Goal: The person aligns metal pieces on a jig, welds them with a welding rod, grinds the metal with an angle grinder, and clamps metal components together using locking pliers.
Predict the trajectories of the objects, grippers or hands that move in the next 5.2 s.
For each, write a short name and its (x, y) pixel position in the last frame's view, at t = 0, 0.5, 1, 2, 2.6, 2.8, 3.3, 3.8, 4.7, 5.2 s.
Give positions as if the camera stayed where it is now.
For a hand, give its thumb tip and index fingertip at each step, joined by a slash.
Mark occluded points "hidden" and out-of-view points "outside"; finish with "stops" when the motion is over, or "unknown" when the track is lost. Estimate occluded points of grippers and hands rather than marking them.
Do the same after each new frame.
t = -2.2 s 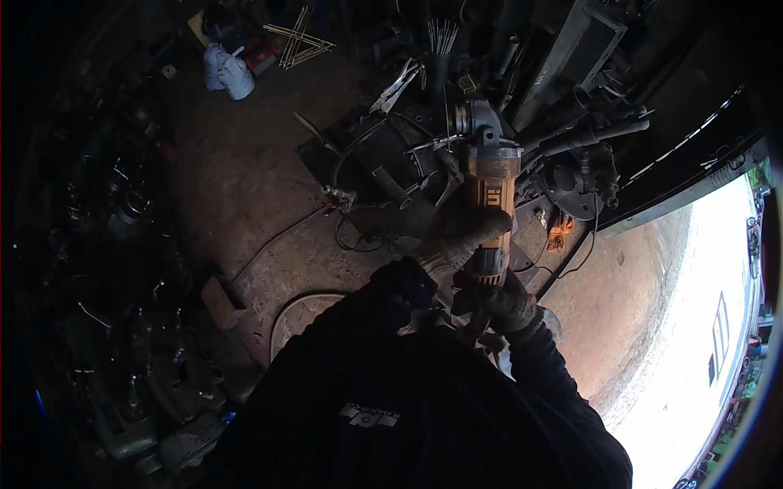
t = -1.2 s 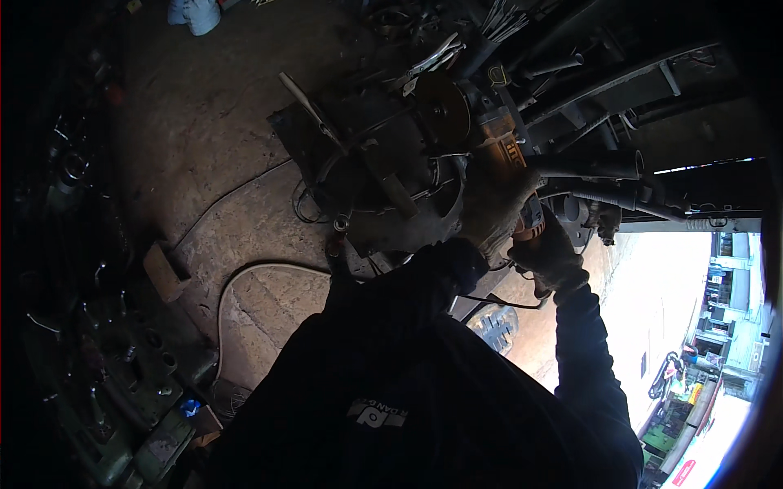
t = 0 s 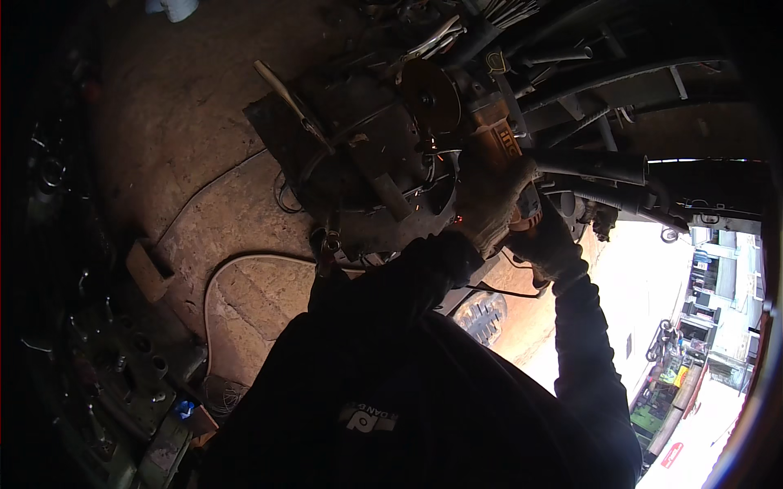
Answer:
left hand: (528, 169)/(503, 140) (527, 164)/(512, 151) (541, 164)/(519, 147) (536, 159)/(512, 131) (515, 151)/(520, 148) (530, 152)/(523, 152) (525, 156)/(514, 151) (527, 152)/(520, 148) (520, 152)/(517, 151) (520, 151)/(509, 146)
right hand: (508, 241)/(518, 193) (509, 236)/(520, 190) (512, 236)/(525, 190) (511, 233)/(521, 187) (518, 229)/(528, 178) (518, 226)/(525, 178) (515, 227)/(526, 179) (516, 225)/(526, 170) (518, 226)/(530, 174) (520, 224)/(523, 177)

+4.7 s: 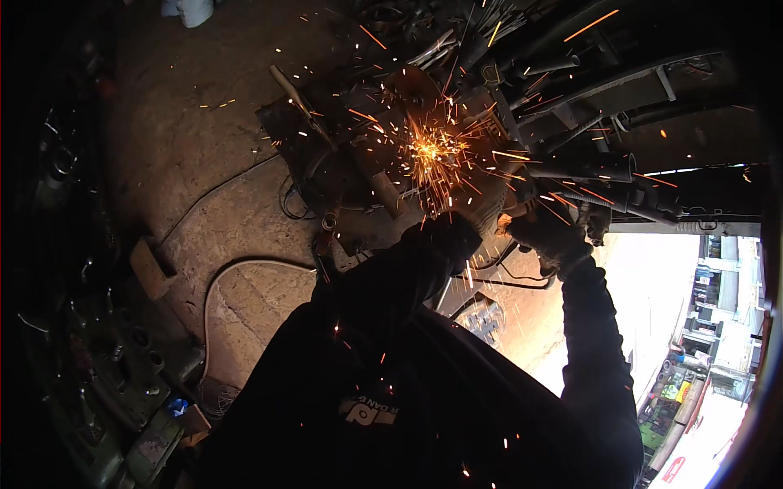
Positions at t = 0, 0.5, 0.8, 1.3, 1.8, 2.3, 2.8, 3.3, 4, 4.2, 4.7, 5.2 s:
orange angle grinder: (489, 136) (487, 134) (489, 133) (483, 130) (527, 144) (570, 262) (542, 322) (452, 354) hidden hidden hidden hidden
left hand: (511, 155)/(509, 156) (511, 154)/(502, 151) (513, 147)/(506, 149) (512, 140)/(504, 152) (546, 170)/(523, 149) (550, 259)/(537, 223) (508, 312)/(504, 263) (372, 334)/(377, 296) (380, 242)/(373, 220) unknown
right hand: (511, 226)/(523, 178) (513, 224)/(516, 181) (514, 225)/(520, 176) (507, 225)/(516, 173) (509, 248)/(527, 199) (543, 311)/(495, 275) (495, 330)/(464, 292) (438, 369)/(430, 366) (413, 412)/(419, 408) (416, 399)/(422, 399) (430, 374)/(432, 378) (434, 368)/(437, 373)

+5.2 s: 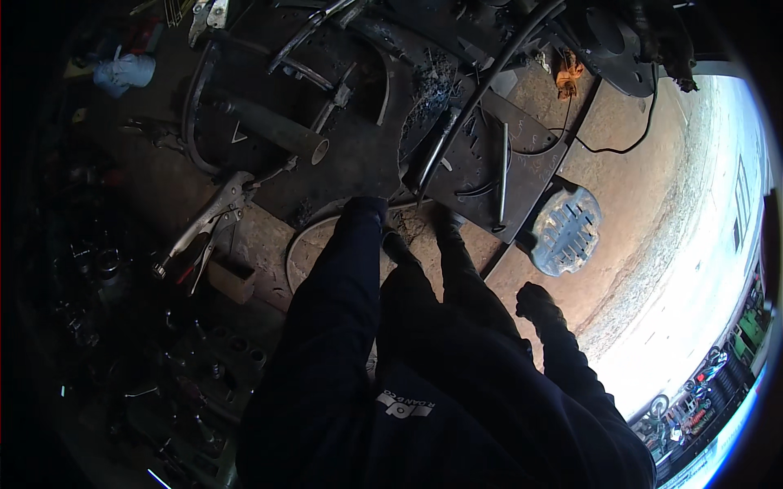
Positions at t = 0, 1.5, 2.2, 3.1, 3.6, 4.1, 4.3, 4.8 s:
locking pliers with red handle tip: (208, 222) (208, 222) (222, 232) (289, 293) (244, 228) (313, 172) (381, 153) (332, 41)
right hand: (520, 291)/(525, 297) (431, 266)/(434, 266) (224, 256)/(210, 229) (283, 316)/(305, 292) (207, 337)/(225, 242) (333, 210)/(365, 170) (360, 185)/(377, 160) (308, 87)/(358, 66)

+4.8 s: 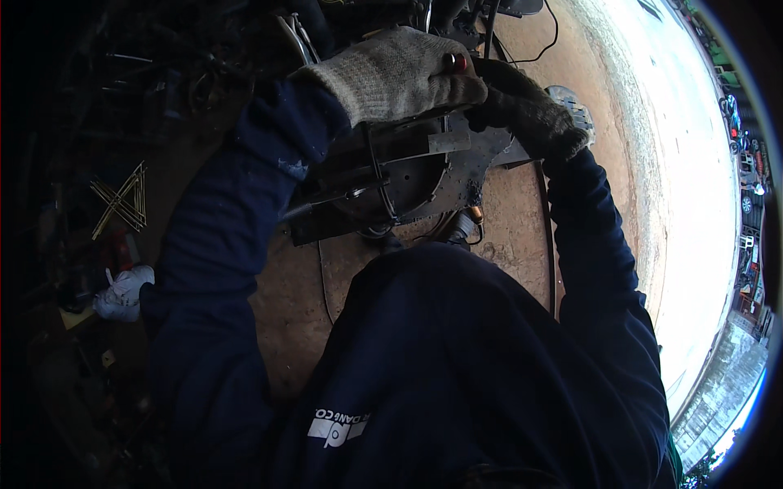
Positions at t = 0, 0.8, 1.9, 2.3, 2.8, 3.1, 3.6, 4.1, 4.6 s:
locking pliers with red handle tip: (450, 67) (475, 76) (422, 119) stops
left hand: (460, 90)/(464, 76) (439, 85)/(470, 75) (365, 115)/(361, 125) (373, 115)/(363, 126) (370, 118)/(364, 128) (369, 117)/(365, 132) (370, 118)/(366, 124) (373, 118)/(368, 127) (375, 114)/(368, 126)
right hand: (473, 88)/(465, 77) (445, 86)/(474, 61) (414, 95)/(495, 68) (441, 83)/(492, 84) (442, 88)/(478, 93) (443, 89)/(463, 92) (418, 84)/(488, 78) (414, 82)/(491, 76) (421, 80)/(491, 77)

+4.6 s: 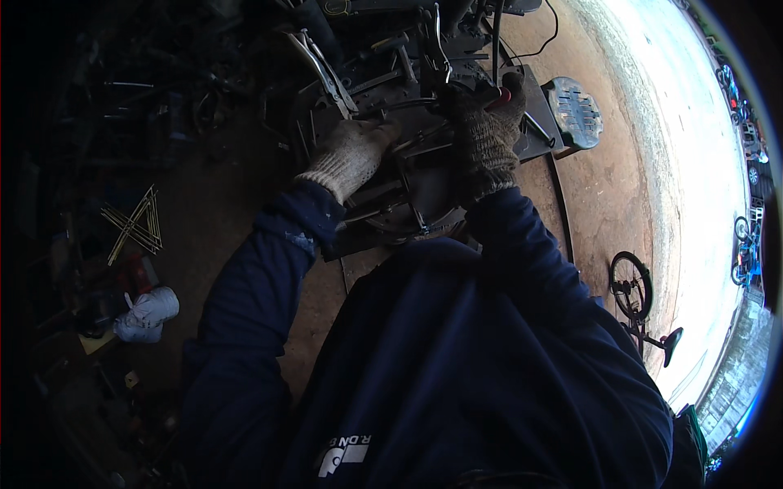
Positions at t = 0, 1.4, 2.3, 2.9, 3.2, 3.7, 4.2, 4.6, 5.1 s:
locking pliers with red handle tip: (438, 127) (484, 97) (489, 96) (469, 93) (503, 154) (373, 172) (316, 178) (311, 173) (263, 107)
left hand: (396, 126)/(387, 137) (460, 134)/(462, 113) (455, 133)/(451, 118) (475, 123)/(484, 109) (473, 163)/(497, 142) (366, 171)/(360, 134) (333, 150)/(354, 144) (316, 159)/(342, 173) (232, 80)/(294, 67)
right hand: (439, 90)/(504, 80) (447, 87)/(512, 80) (446, 80)/(499, 75) (524, 90)/(519, 71) (521, 182)/(502, 159) (387, 248)/(381, 218) (315, 182)/(271, 205) (256, 201)/(274, 193) (305, 216)/(288, 218)

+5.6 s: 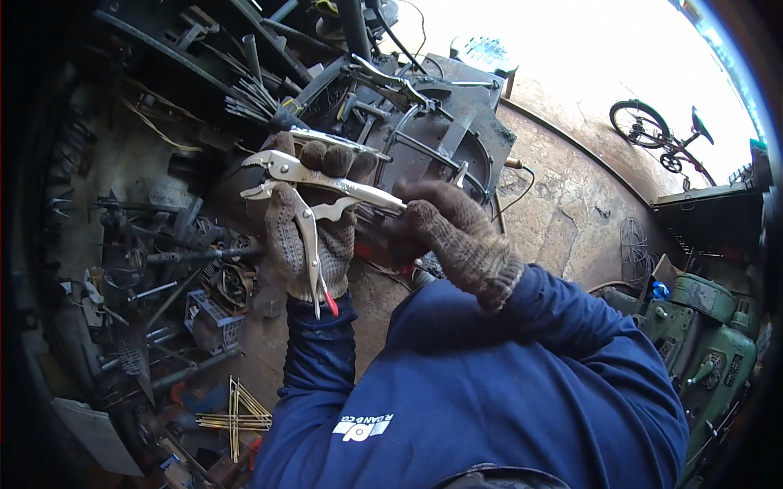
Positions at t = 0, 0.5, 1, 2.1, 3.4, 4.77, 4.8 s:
locking pliers with red handle tip: (308, 193) (355, 193) (388, 203) (397, 189) (397, 185) stops
left hand: (272, 190)/(299, 146) (356, 170)/(359, 153) (396, 177)/(397, 181) (390, 194)/(401, 178) (370, 172)/(387, 197) (383, 229)/(402, 208) (384, 222)/(398, 204)
right hand: (412, 208)/(400, 189) (360, 240)/(360, 219) (387, 198)/(346, 220) (383, 190)/(360, 207) (347, 226)/(350, 213) (345, 244)/(342, 225) (345, 239)/(344, 221)

